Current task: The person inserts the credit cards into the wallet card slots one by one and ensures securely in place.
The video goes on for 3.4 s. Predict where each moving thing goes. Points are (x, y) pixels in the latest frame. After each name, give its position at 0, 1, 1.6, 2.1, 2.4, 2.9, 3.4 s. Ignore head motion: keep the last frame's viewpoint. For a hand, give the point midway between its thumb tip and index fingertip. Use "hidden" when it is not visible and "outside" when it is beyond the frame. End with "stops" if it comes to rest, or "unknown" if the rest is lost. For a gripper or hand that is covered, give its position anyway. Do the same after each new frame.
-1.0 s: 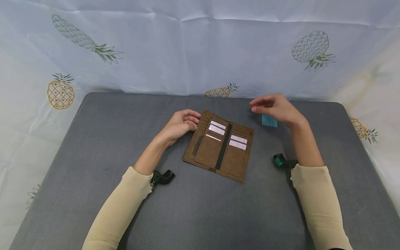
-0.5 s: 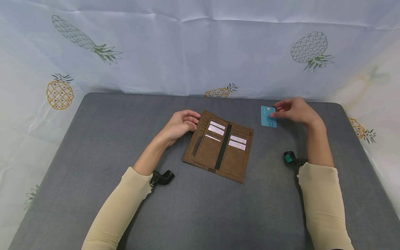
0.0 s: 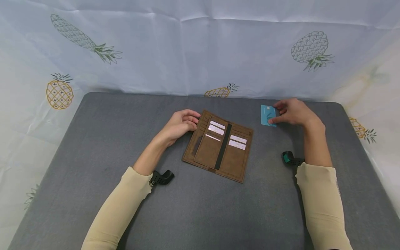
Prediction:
blue credit card: (268, 116) (250, 118) (241, 124) (242, 128) (240, 131) (240, 133) (238, 131)
right hand: (274, 114) (257, 110) (246, 118) (247, 124) (247, 129) (246, 133) (250, 122)

